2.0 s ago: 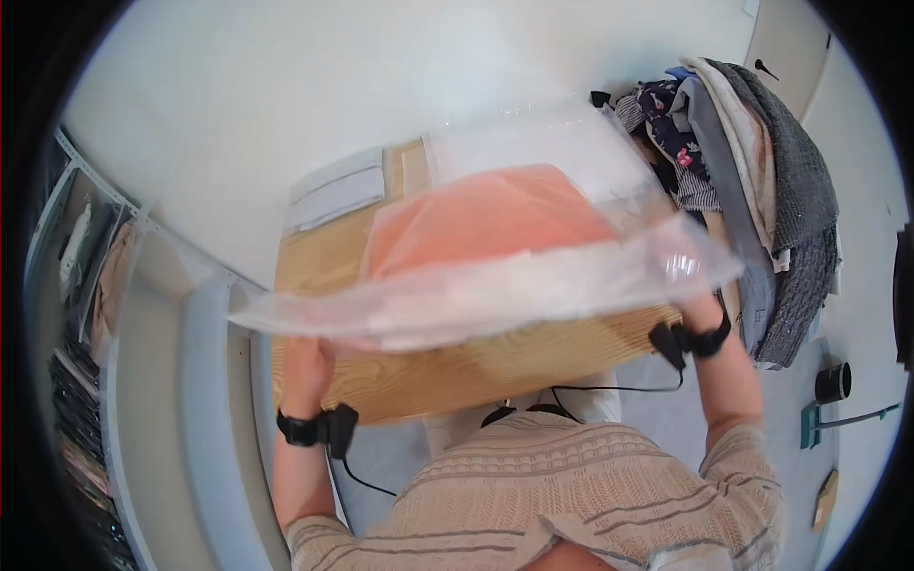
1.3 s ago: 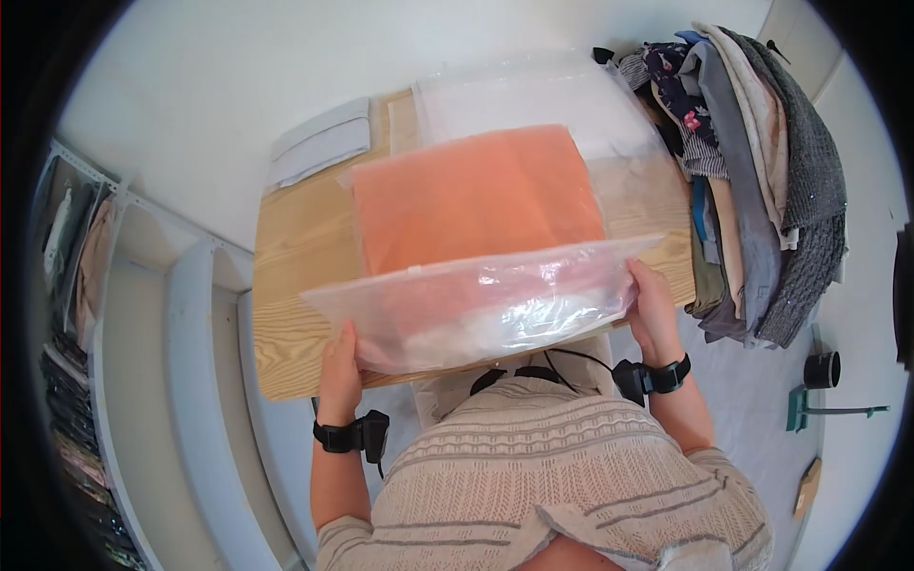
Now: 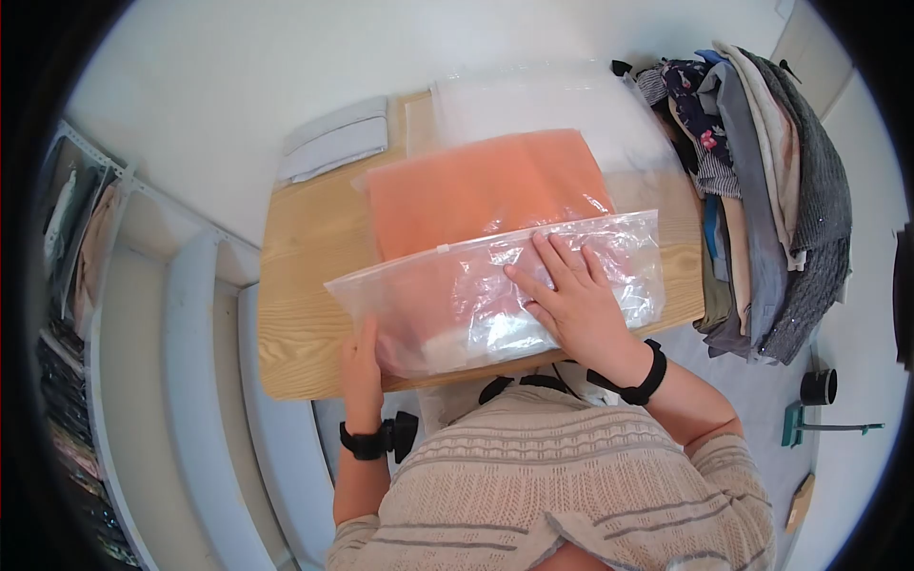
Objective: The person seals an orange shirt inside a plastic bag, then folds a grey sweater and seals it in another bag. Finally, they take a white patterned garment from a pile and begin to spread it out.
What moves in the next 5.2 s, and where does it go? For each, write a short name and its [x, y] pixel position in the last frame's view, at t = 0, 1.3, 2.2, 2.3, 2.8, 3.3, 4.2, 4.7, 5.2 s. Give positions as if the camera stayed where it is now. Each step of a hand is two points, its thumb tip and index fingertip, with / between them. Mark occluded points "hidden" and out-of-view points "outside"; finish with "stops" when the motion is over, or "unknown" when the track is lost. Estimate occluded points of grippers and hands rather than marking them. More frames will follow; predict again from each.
orange shirt in clear plastic bag: [493, 250] [481, 230] [489, 232] [487, 231] [487, 232] [488, 232] [491, 229] [494, 226] [489, 232]
right hand: [536, 307]/[515, 270] [534, 276]/[517, 240] [563, 238]/[518, 201] [557, 239]/[516, 203] [560, 238]/[523, 201] [519, 321]/[510, 271] [522, 300]/[517, 254] [493, 304]/[487, 257] [497, 304]/[488, 258]

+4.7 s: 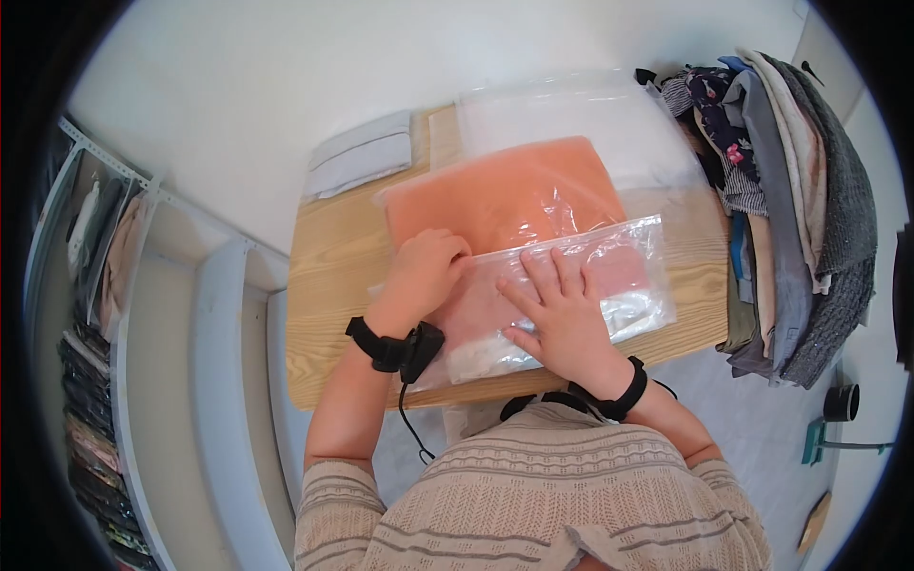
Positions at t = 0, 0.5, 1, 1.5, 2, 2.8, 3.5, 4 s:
orange shirt in clear plastic bag: [514, 253] [510, 258] [512, 254] [518, 251] [509, 194] [454, 244] [448, 280] [385, 247]
left hand: [465, 261]/[462, 258] [392, 284]/[387, 282] [423, 364]/[426, 318] [435, 364]/[449, 314] [340, 228]/[344, 215] [269, 245]/[258, 226] [337, 325]/[307, 290] [294, 261]/[288, 258]
right hand: [512, 330]/[507, 284] [516, 330]/[508, 285] [517, 330]/[509, 284] [634, 338]/[621, 284] [648, 169]/[645, 149] [600, 257]/[590, 196] [587, 266]/[579, 229] [472, 182]/[471, 198]

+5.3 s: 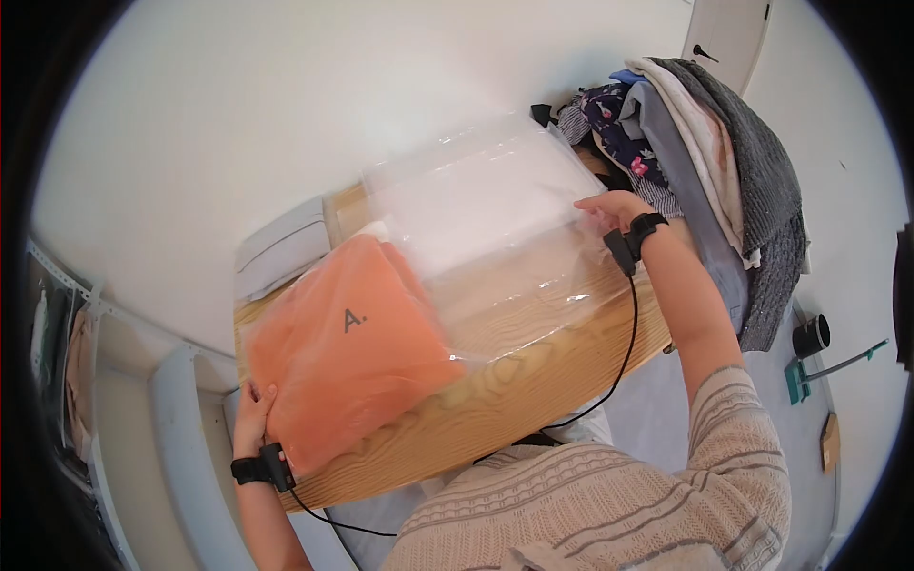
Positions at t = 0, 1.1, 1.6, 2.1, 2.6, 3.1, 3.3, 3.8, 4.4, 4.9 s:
orange shirt in clear plastic bag: [347, 350] [348, 348] [320, 367] [301, 385] [301, 384] [300, 385] [301, 386] [297, 383] [294, 386] [305, 378]
stack of empty clear plastic bags: [493, 228] [482, 203] [486, 203] [484, 202] [481, 194] stops
left hand: [272, 385]/[268, 379] [274, 387]/[265, 381] [256, 412]/[246, 396] [240, 434]/[234, 419] [241, 431]/[231, 414] [244, 429]/[236, 416] [244, 428]/[236, 416] [242, 426]/[233, 418] [230, 426]/[236, 421] [239, 440]/[244, 436]
right hand: [577, 201]/[585, 210] [535, 192]/[530, 156] [476, 266]/[466, 237] [426, 270]/[431, 237] [330, 230]/[351, 228] [315, 220]/[321, 224] [324, 213]/[329, 214] [326, 286]/[347, 293] [321, 344]/[324, 335] [330, 308]/[339, 302]

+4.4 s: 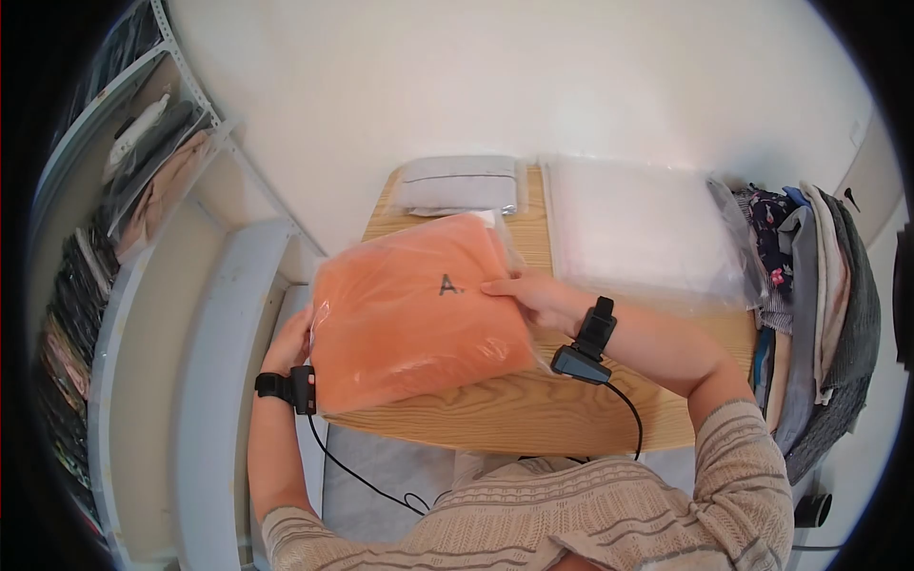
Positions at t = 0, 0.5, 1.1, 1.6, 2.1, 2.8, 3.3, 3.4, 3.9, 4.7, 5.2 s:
orange shirt in clear plastic bag: [418, 311] [424, 309] [420, 307] [450, 192] [461, 191] [469, 200] stops
dark grey knit sweater: [853, 314] [853, 314] [853, 314] [853, 314] [853, 314] [853, 314] [873, 314] [872, 317] [881, 284] hidden hidden
left hand: [320, 313]/[326, 312] [313, 330]/[320, 329] [341, 347]/[335, 319] [358, 191]/[344, 163] [447, 252]/[450, 194] [487, 273]/[486, 242] [495, 285]/[498, 281] [495, 285]/[498, 282] [498, 287]/[504, 286] [520, 300]/[526, 287] [567, 370]/[573, 291]
right hand: [482, 286]/[480, 281] [497, 260]/[499, 259] [485, 257]/[474, 247] [527, 182]/[524, 177] [527, 249]/[530, 215] [802, 334]/[804, 314] [844, 262]/[857, 259] [842, 265]/[852, 265] unknown

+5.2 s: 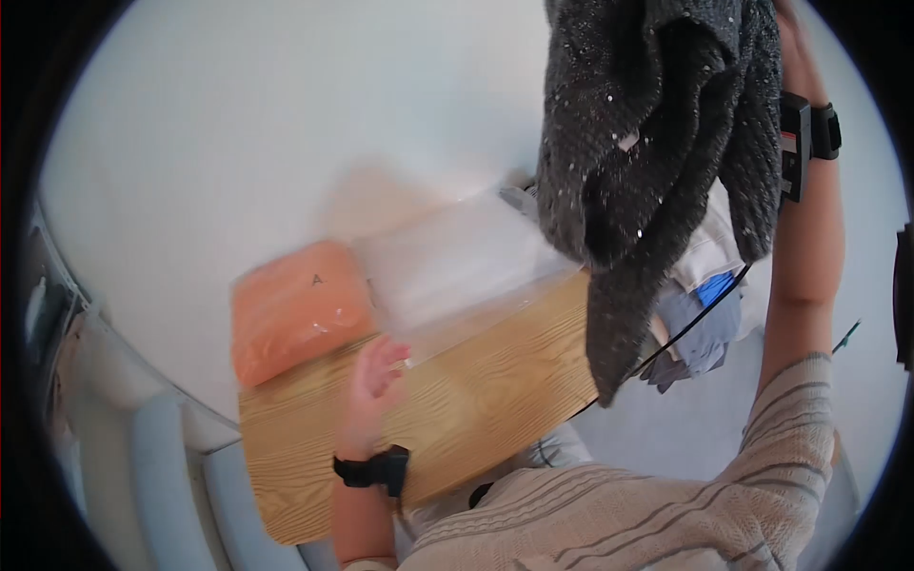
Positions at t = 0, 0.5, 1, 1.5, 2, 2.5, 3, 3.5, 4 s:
dark grey knit sweater: [657, 143] [584, 214] [408, 198] [396, 248] [407, 277] [441, 412] [488, 314] [514, 326] [489, 335]
left hand: [418, 394]/[393, 336] [383, 352]/[345, 311] [86, 158]/[105, 145] [93, 170]/[98, 172] [104, 235]/[105, 232] [58, 214]/[69, 192] [405, 120]/[407, 107] [488, 226]/[488, 217] [380, 411]/[362, 383]
right hand: outside outside [629, 84]/[598, 83] [632, 89]/[609, 89] [625, 92]/[601, 98] [655, 451]/[628, 437] [623, 382]/[619, 371] [631, 358]/[626, 355] [627, 357]/[623, 355]

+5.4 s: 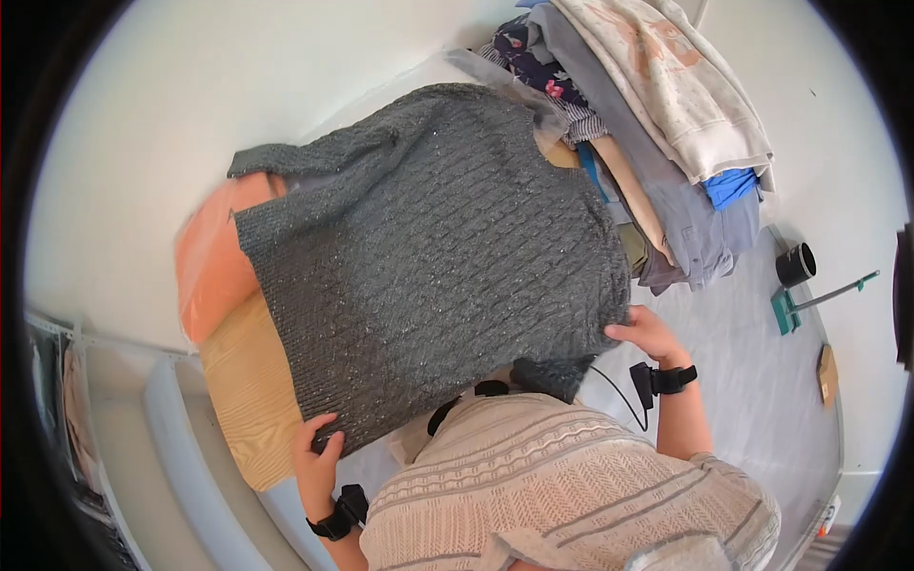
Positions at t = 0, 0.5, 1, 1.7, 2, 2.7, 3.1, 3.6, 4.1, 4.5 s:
dark grey knit sweater: [436, 257] [400, 254] [408, 252] [455, 265] [434, 265] [411, 225] [436, 224] [454, 200] [445, 200] [453, 194]
left hand: [338, 437]/[325, 415] [336, 431]/[330, 411] [335, 432]/[328, 412] [345, 450]/[341, 429] [274, 426]/[278, 412] [300, 340]/[291, 313] [473, 300]/[479, 276] [380, 224]/[380, 208] [344, 281]/[335, 277] [385, 272]/[378, 245]
right hand: [608, 329]/[601, 321] [522, 339]/[520, 323] [556, 333]/[545, 307] [624, 344]/[619, 322] [673, 260]/[649, 235] [569, 242]/[580, 216] [516, 246]/[510, 210] [604, 214]/[599, 193] [600, 224]/[618, 217] [618, 216]/[609, 202]

